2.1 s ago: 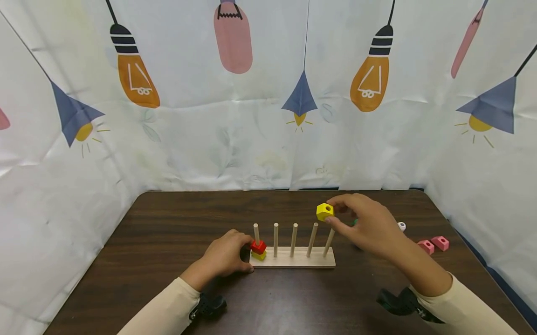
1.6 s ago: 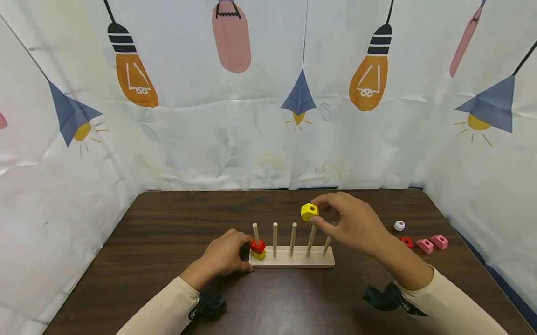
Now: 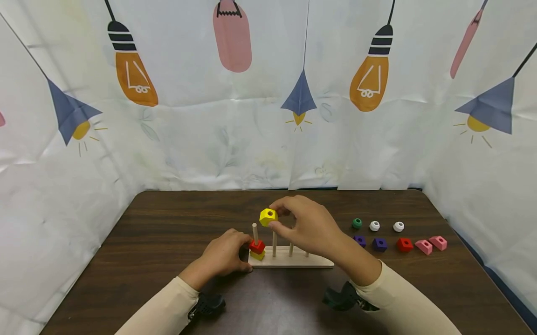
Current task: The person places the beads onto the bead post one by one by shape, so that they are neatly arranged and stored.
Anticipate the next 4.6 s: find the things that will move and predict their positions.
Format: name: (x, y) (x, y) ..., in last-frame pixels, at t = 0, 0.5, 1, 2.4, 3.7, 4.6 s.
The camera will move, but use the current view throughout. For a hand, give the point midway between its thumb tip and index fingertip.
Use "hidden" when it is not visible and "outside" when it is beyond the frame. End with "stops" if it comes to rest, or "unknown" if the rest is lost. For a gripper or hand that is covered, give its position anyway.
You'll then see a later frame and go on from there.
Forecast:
yellow pentagon bead: (268, 217) (258, 219) (254, 224) (253, 231) (256, 240) (256, 240)
right hand: (262, 221) (250, 223) (245, 229) (247, 234) (255, 230) (270, 265)

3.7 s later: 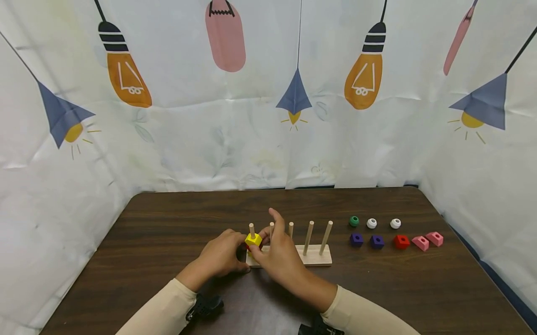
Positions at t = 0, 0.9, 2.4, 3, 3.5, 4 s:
purple square bead: (356, 240) (356, 240) (355, 240) (355, 240) (349, 243) (341, 231)
right hand: (252, 230) (267, 265) (353, 247) (354, 246) (345, 246) (339, 236)

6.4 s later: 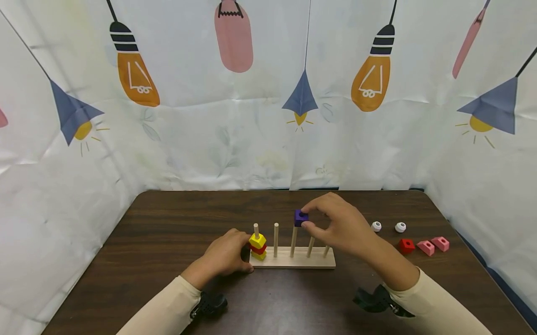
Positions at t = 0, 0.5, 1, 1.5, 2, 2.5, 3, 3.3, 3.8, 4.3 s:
purple square bead: (301, 218) (288, 220) (280, 221) (275, 224) (276, 230) (276, 245) (275, 253) stops
right hand: (296, 223) (282, 225) (273, 226) (269, 228) (272, 225) (276, 234) (274, 242) (274, 244) (275, 247) (287, 265)

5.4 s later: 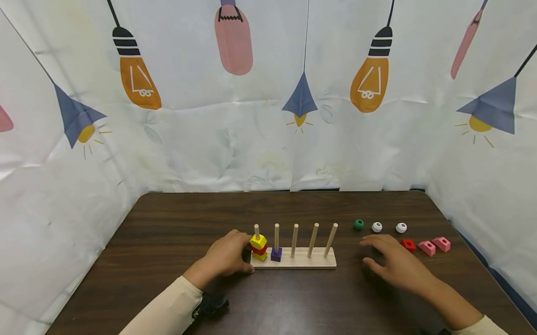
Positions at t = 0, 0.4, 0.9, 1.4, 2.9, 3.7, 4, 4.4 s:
purple square bead: (382, 246) (382, 246) (379, 246) (369, 247) (351, 221) (337, 214) (327, 216) (314, 219)
right hand: (357, 257) (371, 253) (373, 251) (361, 249) (346, 222) (332, 220) (322, 221) (310, 223)

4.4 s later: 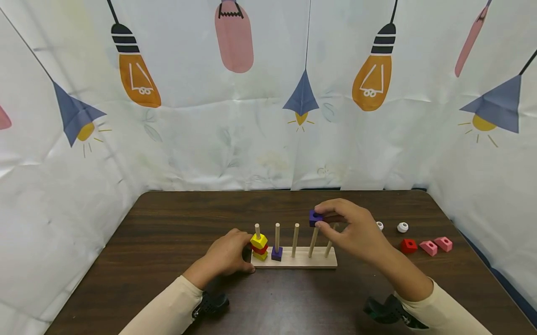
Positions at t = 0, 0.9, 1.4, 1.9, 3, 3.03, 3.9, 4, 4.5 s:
purple square bead: (315, 219) (294, 220) (283, 220) (277, 222) (277, 245) (277, 245) (277, 249) stops
right hand: (311, 223) (287, 222) (275, 222) (269, 224) (275, 234) (274, 234) (277, 247) (279, 251) (298, 269)

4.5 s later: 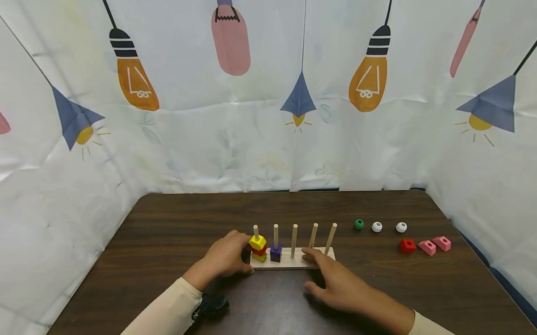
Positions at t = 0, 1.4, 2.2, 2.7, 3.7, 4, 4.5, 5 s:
red square bead: (408, 246) (406, 246) (403, 245) (396, 245) (363, 240) (358, 235) (352, 226) (347, 216)
right hand: (296, 270) (396, 249) (399, 249) (392, 250) (358, 242) (352, 237) (348, 230) (342, 221)

